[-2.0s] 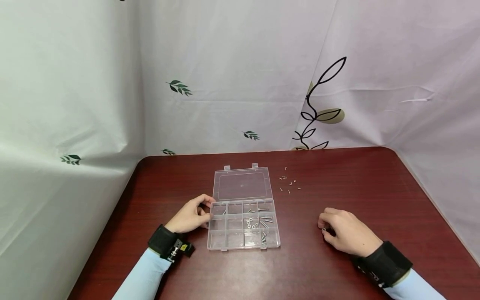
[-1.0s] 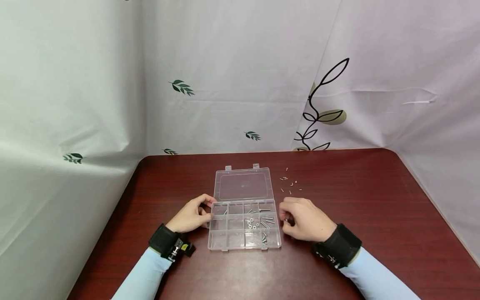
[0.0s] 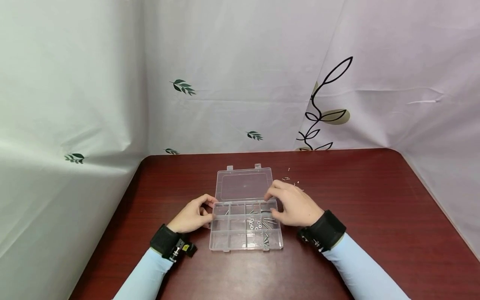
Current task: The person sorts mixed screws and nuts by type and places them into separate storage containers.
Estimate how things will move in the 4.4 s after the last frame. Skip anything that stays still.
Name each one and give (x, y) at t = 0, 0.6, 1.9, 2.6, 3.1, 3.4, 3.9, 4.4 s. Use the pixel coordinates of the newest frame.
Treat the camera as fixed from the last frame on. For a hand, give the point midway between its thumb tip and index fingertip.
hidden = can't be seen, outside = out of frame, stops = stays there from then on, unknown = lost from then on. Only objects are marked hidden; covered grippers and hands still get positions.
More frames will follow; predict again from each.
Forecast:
small silver screw: (303, 190) (303, 190) (293, 201) (254, 234) hidden hidden hidden hidden
right hand: (271, 207) (303, 190) (300, 203) (260, 235) (259, 218) (276, 198) (299, 184) (302, 188)

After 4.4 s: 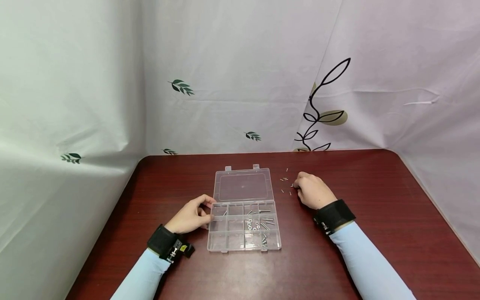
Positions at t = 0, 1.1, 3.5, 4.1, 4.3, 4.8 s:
tiny silver fastener: (295, 186) (261, 222) hidden hidden hidden hidden
small silver screw: (292, 185) (292, 185) (298, 190) (302, 192) (303, 194) (301, 200)
right hand: (300, 189) (269, 224) (304, 191) (310, 194) (310, 196) (306, 202)

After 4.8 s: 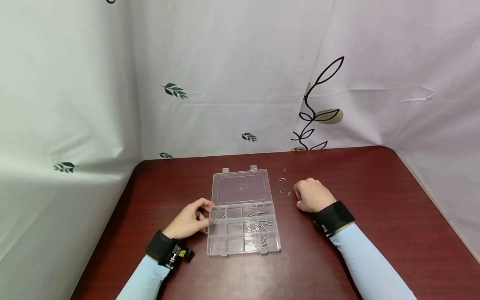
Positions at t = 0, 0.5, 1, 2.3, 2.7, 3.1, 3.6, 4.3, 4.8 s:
small silver screw: (299, 201) (260, 228) hidden hidden hidden hidden hidden hidden hidden
small silver screw: (289, 193) (289, 193) (289, 193) (289, 193) (289, 196) (289, 197) (293, 197) (258, 223) hidden
right hand: (304, 202) (269, 227) (251, 234) (292, 195) (295, 198) (295, 199) (299, 198) (263, 227) (254, 222)

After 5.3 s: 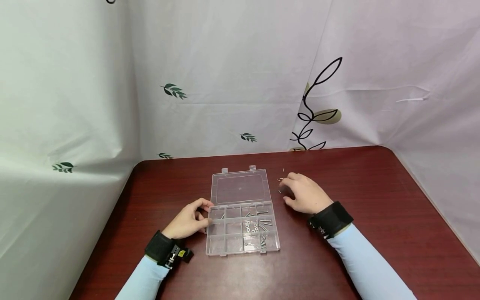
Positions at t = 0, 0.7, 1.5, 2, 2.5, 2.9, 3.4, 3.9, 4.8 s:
small silver screw: (296, 193) (294, 192) (260, 211) (237, 216) hidden hidden hidden hidden hidden
small silver screw: (279, 192) (279, 192) (279, 192) (279, 192) (279, 192) (278, 190) (278, 189) (278, 192) (258, 201)
right hand: (285, 194) (299, 194) (267, 213) (244, 219) (230, 220) (262, 192) (279, 190) (281, 194) (263, 202)

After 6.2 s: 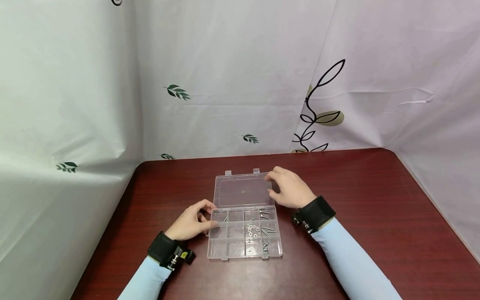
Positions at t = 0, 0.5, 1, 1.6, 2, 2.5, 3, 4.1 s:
small silver screw: (285, 180) (285, 180) (286, 184) (289, 189) (287, 187) (253, 207) hidden hidden
right hand: (269, 187) (285, 183) (290, 187) (294, 191) (292, 190) (257, 209) (237, 223) (283, 188)

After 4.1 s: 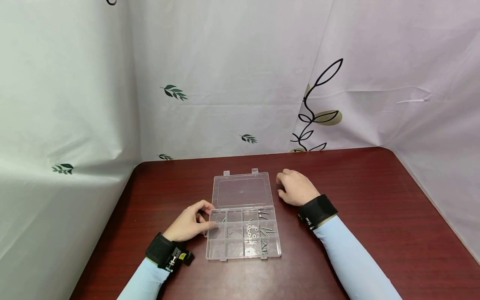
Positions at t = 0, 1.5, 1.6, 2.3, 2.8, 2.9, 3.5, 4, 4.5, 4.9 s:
small silver screw: (284, 171) (284, 171) (284, 171) (284, 171) (284, 171) (284, 171) (284, 171) (284, 171) (290, 177) (292, 183)
right hand: (281, 188) (261, 205) (255, 212) (233, 228) (240, 215) (243, 212) (280, 177) (288, 172) (296, 180) (297, 185)

